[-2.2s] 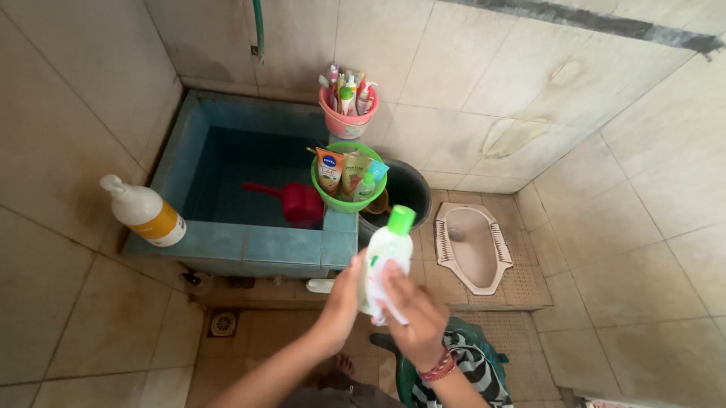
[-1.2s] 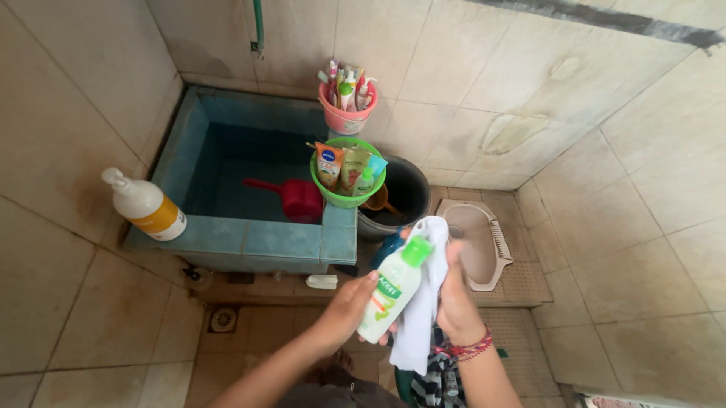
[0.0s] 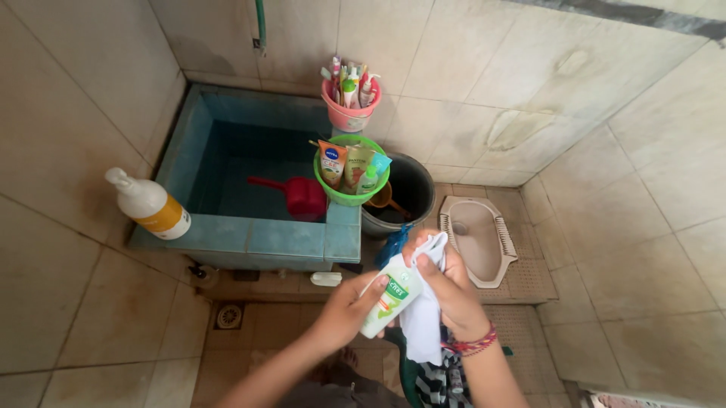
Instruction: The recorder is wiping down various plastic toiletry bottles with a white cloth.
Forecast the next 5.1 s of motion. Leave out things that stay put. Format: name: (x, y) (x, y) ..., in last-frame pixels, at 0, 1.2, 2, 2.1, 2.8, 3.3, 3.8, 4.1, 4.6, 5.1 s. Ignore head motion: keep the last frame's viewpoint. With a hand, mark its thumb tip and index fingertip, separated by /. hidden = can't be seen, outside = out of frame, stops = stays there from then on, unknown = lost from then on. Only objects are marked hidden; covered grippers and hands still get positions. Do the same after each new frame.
white bottle with green cap: (392, 295) (380, 207) (340, 128) (339, 135) (341, 137) (407, 229) stops
white cloth: (424, 306) (421, 238) (358, 175) (356, 178) (355, 177) (411, 235) (473, 345) (503, 406) outside outside
small bottle with purple cap: hidden hidden hidden hidden hidden hidden hidden hidden (467, 361) (483, 384)
left hand: (384, 280)/(399, 292) (368, 259)/(363, 236) (353, 273)/(355, 265) (354, 275)/(357, 267) (350, 277)/(354, 267) (340, 299)/(350, 292) (390, 355)/(399, 351) (424, 394)/(430, 389) outside outside
right hand: (421, 259)/(416, 246) (401, 218)/(399, 212) (351, 177)/(351, 166) (350, 181)/(351, 169) (348, 182)/(350, 170) (416, 204)/(411, 199) (511, 324)/(507, 315) (528, 374)/(530, 368) (493, 387)/(494, 384) (472, 392)/(483, 386)

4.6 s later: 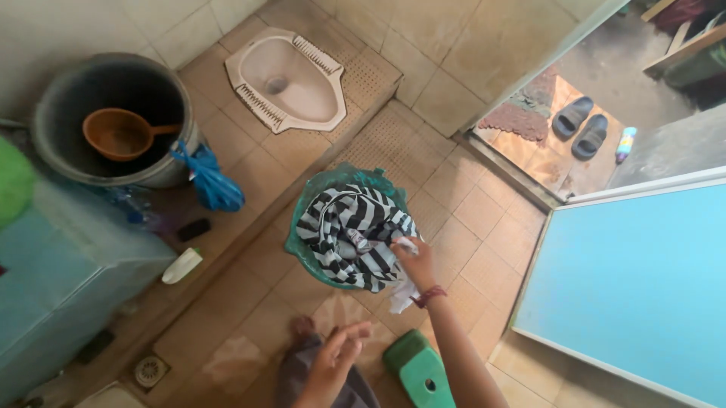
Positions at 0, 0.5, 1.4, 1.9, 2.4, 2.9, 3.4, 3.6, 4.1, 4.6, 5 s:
white cloth: (405, 283) (390, 286) (396, 320) outside outside outside outside outside outside outside outside
small bottle with purple cap: (358, 240) (384, 250) (399, 271) (383, 370) (347, 399) outside outside outside outside outside outside
left hand: (359, 344)/(367, 327) (355, 361)/(364, 345) (343, 366)/(350, 347) (371, 383)/(371, 343) outside/(352, 376) outside outside outside outside outside outside
right hand: (393, 246)/(394, 241) (382, 261)/(390, 248) (406, 290)/(413, 277) outside/(408, 399) outside outside/(490, 407) outside outside outside outside outside

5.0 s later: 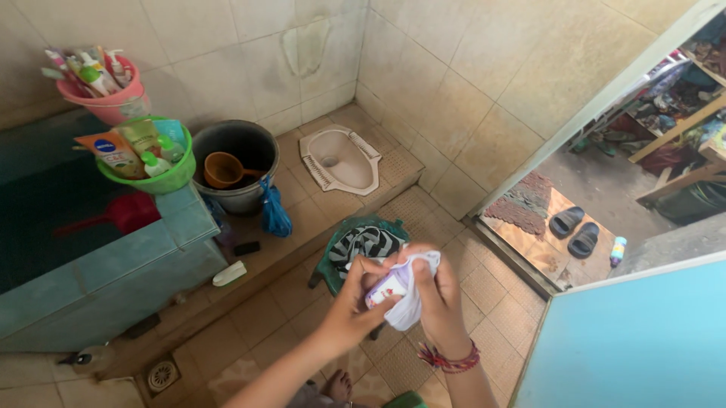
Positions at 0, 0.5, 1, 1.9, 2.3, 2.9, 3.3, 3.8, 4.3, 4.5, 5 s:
white cloth: (411, 290) (424, 297) (417, 290) (420, 284) (422, 288) (410, 289) (416, 289) (425, 292) (426, 297) (427, 299) (419, 286)
small bottle with purple cap: (389, 288) (400, 303) (399, 294) (398, 294) (396, 294) (391, 289) (388, 293) (397, 297) (405, 283) (406, 282) (396, 293)
left hand: (397, 298)/(385, 277) (389, 285)/(394, 293) (400, 304)/(394, 282) (388, 291)/(394, 280) (390, 298)/(391, 278) (380, 294)/(382, 276) (378, 290)/(381, 278) (401, 315)/(397, 285) (398, 292)/(402, 272) (396, 289)/(401, 270) (398, 297)/(398, 276)
right hand: (421, 263)/(406, 256) (437, 263)/(419, 254) (414, 269)/(423, 243) (422, 275)/(425, 244) (427, 276)/(426, 252) (409, 284)/(412, 241) (419, 277)/(421, 254) (417, 276)/(416, 261) (457, 275)/(429, 235) (441, 277)/(432, 230) (418, 260)/(415, 253)

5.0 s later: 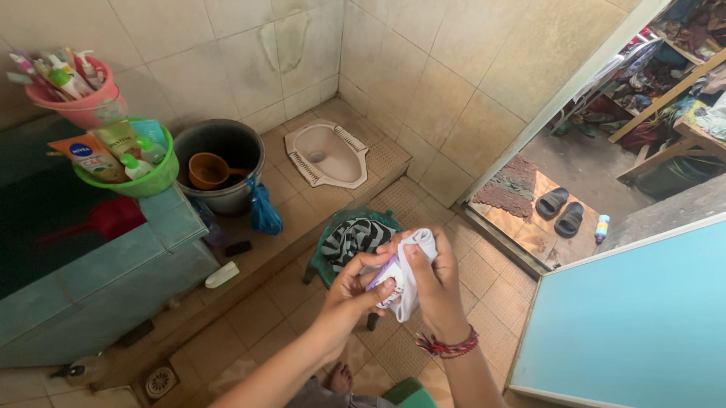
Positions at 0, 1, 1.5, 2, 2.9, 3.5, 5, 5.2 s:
white cloth: (412, 272) (401, 264) (417, 277) (418, 284) (422, 276) (426, 286) (414, 291) (412, 286)
small bottle with purple cap: (389, 281) (383, 277) (389, 274) (392, 276) (390, 278) (397, 284) (395, 260) (394, 262)
left hand: (391, 285)/(390, 264) (376, 277)/(377, 257) (377, 275)/(384, 259) (378, 280)/(383, 260) (379, 282)/(387, 260) (383, 284)/(396, 264) (382, 273)/(382, 252) (381, 269)/(386, 253)
right hand: (410, 246)/(406, 240) (395, 254)/(402, 228) (414, 257)/(407, 230) (421, 259)/(422, 248) (403, 269)/(412, 231) (409, 279)/(411, 240) (410, 255)/(401, 253) (417, 254)/(405, 247)

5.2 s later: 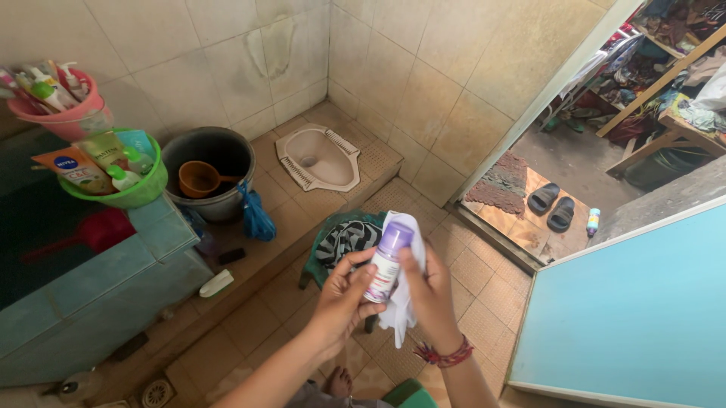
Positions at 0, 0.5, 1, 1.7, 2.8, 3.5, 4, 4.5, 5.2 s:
white cloth: (404, 286) (404, 296) (407, 297) (402, 278) (427, 266) (397, 249) (401, 250) (408, 260) (398, 260)
small bottle with purple cap: (386, 263) (385, 267) (395, 264) (397, 272) (387, 268) (385, 274) (391, 280) (393, 296) (387, 288)
left hand: (372, 270)/(377, 254) (357, 261)/(373, 267) (373, 270)/(378, 267) (392, 290)/(385, 273) (379, 280)/(378, 265) (389, 291)/(376, 271) (390, 290)/(384, 264) (376, 278)/(390, 289) (382, 281)/(381, 277)
right hand: (407, 254)/(395, 247) (420, 258)/(397, 231) (414, 260)/(406, 228) (438, 248)/(427, 229) (456, 246)/(425, 230) (403, 258)/(401, 238) (419, 261)/(408, 238) (426, 254)/(415, 245) (415, 254)/(402, 246)

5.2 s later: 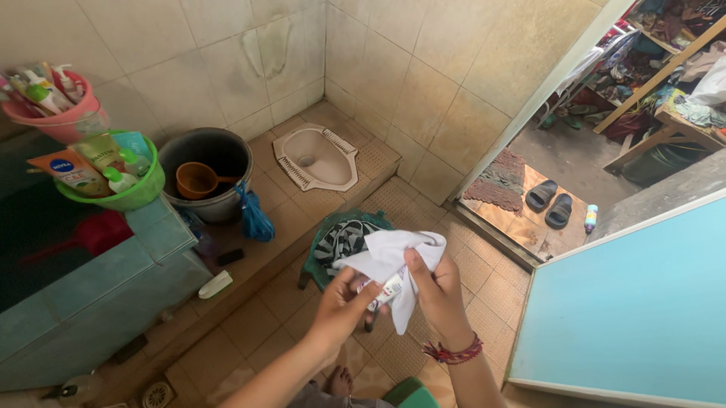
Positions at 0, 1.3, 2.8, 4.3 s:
white cloth: (397, 261) (385, 249) (399, 263) (416, 255)
small bottle with purple cap: (386, 289) (387, 280) (391, 295) (403, 286)
left hand: (381, 282)/(380, 278) (370, 270)/(382, 283) (370, 275)/(397, 300) (403, 306)/(401, 276)
right hand: (413, 254)/(400, 247) (421, 256)/(405, 238) (430, 255)/(420, 252) (431, 246)/(425, 242)

